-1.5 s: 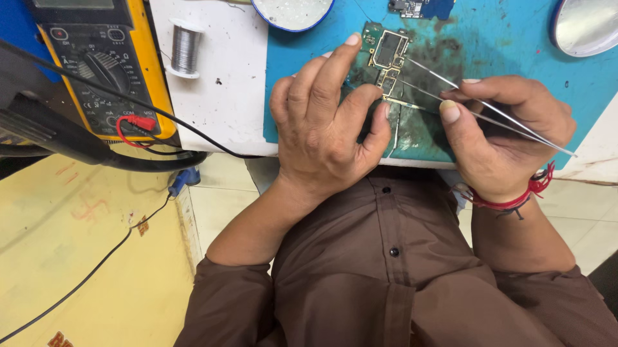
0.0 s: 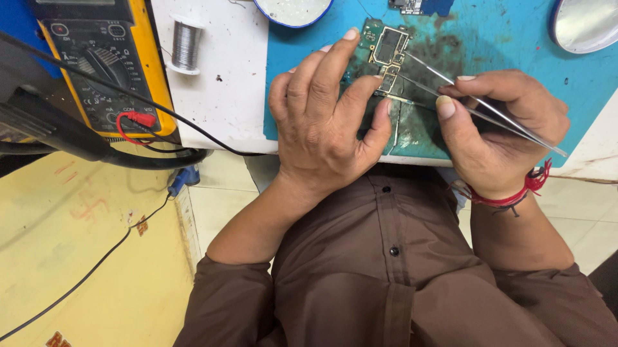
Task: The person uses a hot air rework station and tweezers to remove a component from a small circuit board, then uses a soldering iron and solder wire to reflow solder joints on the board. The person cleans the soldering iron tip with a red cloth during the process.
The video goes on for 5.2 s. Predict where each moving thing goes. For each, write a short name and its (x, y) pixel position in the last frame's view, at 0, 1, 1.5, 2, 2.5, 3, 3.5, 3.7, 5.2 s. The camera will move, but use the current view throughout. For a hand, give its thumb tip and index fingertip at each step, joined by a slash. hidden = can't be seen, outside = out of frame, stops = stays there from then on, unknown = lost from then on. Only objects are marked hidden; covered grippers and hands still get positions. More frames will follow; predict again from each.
small green circuit board: (388, 67) (388, 67) (388, 67) (383, 69) (392, 86) (396, 82) (396, 82) (395, 82) (388, 82)
metal tweezers: (483, 108) (482, 108) (482, 107) (505, 103) (507, 114) (500, 116) (496, 118) (495, 112) (498, 62)
left hand: (383, 100)/(371, 80) (385, 98)/(371, 79) (384, 98)/(371, 79) (404, 96)/(362, 59) (372, 103)/(383, 71) (363, 104)/(378, 74) (364, 104)/(370, 92) (363, 106)/(368, 90) (382, 108)/(361, 93)
right hand: (447, 97)/(463, 87) (446, 96)/(463, 87) (445, 95)/(463, 86) (477, 91)/(499, 79) (491, 92)/(495, 92) (469, 92)/(473, 101) (459, 89)/(466, 99) (456, 88)/(466, 100) (534, 99)/(577, 80)

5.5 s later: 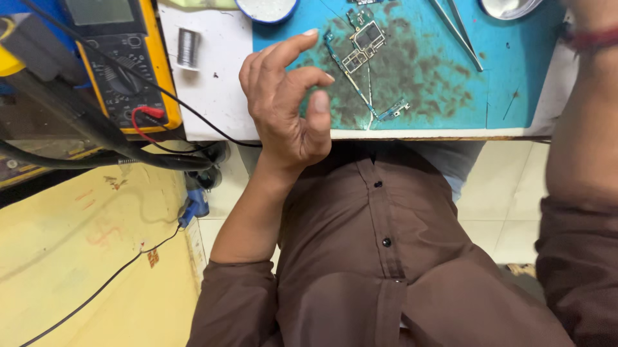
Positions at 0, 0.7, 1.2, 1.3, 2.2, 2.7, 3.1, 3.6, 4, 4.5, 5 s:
small green circuit board: (361, 53) (361, 53) (361, 53) (361, 53) (361, 53) (345, 52) (345, 55) stops
metal tweezers: (456, 29) (456, 29) (456, 29) (456, 29) (456, 29) (456, 29) (456, 29) (456, 29) (456, 29) (456, 29) (484, 82)
white and red toothbrush: hidden (502, 9) (396, 53) (387, 60) (498, 63) (494, 50) (487, 26) (482, 23) (452, 22) stops
left hand: (329, 97)/(331, 87) (353, 99)/(345, 91) (358, 98)/(351, 82) (358, 98)/(351, 79) (333, 100)/(326, 87) (333, 86)/(327, 49) (333, 81)/(331, 44) (332, 81)/(318, 53) (323, 85)/(310, 61) (156, 146)/(93, 150) (96, 135)/(82, 129)

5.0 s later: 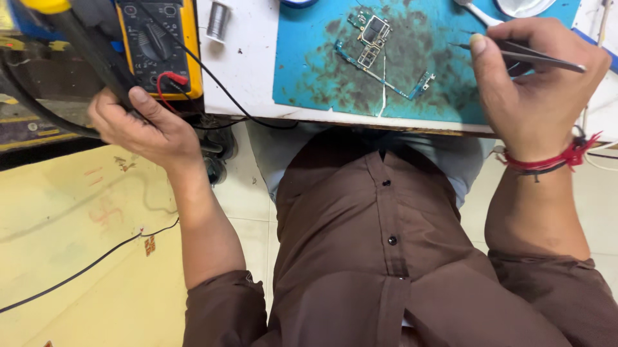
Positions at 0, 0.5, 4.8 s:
metal tweezers: (521, 55) (360, 130) (474, 43)
black and yellow hot air gun: (95, 48) (296, 72) hidden
left hand: (122, 86)/(108, 81) (271, 133)/(240, 114) unknown
right hand: (496, 53)/(507, 42) (354, 135)/(346, 133) (458, 57)/(470, 43)

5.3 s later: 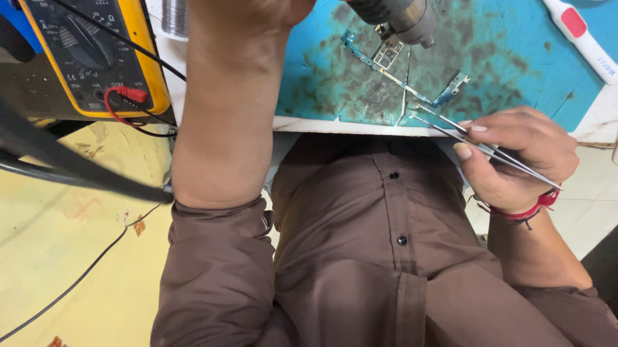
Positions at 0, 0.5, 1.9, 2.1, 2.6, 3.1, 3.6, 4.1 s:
small green circuit board: (389, 47) (389, 47) (389, 47) (389, 47) (389, 47) (374, 59) (379, 67) (379, 67)
metal tweezers: (486, 147) (480, 148) (460, 153) (461, 154) (513, 106) (509, 88) (459, 121) (434, 128)
right hand: (461, 138)/(477, 127) (458, 135)/(476, 129) (438, 138)/(453, 136) (438, 138)/(454, 141) (492, 100)/(503, 94) (488, 81)/(508, 71) (433, 118)/(462, 116) (409, 124)/(434, 121)

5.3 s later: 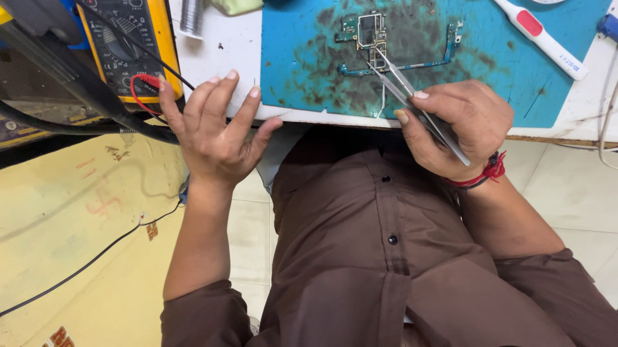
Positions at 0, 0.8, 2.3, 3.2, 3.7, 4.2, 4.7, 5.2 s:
metal tweezers: (422, 108) (431, 103) hidden (498, 13) stops
grey soldering iron: hidden hidden hidden (491, 83) (510, 35) (466, 85) (466, 94) (462, 92)
short piece of solder wire: hidden (313, 68) (324, 161) (439, 117) (413, 72) (389, 30) (386, 31) (384, 29)
left hand: (274, 117)/(253, 91) (315, 86)/(306, 76) (313, 169)/(300, 165) (421, 118)/(419, 117) (378, 57)/(373, 53) (379, 42)/(380, 30) (375, 42)/(375, 32) (374, 41)/(375, 29)
right hand: (400, 105)/(420, 96) (416, 98)/(435, 88) (393, 7)/outside (432, 125)/(470, 115) (475, 86)/(500, 45) (448, 78)/(465, 66) (443, 80)/(466, 74) (440, 80)/(459, 75)

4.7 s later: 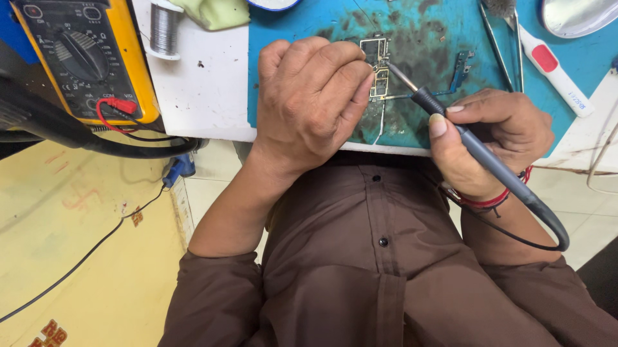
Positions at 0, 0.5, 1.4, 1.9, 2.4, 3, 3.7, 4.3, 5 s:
grey soldering iron: (462, 133) (457, 131) (462, 130) (462, 130) (461, 129) (462, 128) (460, 129) (549, 132) (598, 197)
short piece of solder wire: (378, 67) (375, 65) (378, 64) (378, 65) (379, 66) (379, 66) (377, 68) (282, 59) (265, 84)
left hand: (365, 78)/(365, 69) (364, 77)/(365, 65) (365, 79)/(366, 68) (365, 78)/(365, 69) (367, 80)/(365, 70) (366, 78)/(366, 69) (366, 80)/(365, 68) (287, 72)/(285, 61) (334, 132)/(342, 114)
right hand: (439, 116)/(463, 111) (435, 116)/(456, 111) (439, 115)/(463, 110) (440, 115)/(463, 110) (440, 115)/(461, 111) (441, 116)/(465, 108) (440, 118)/(463, 113) (497, 116)/(540, 95) (556, 149)/(595, 164)

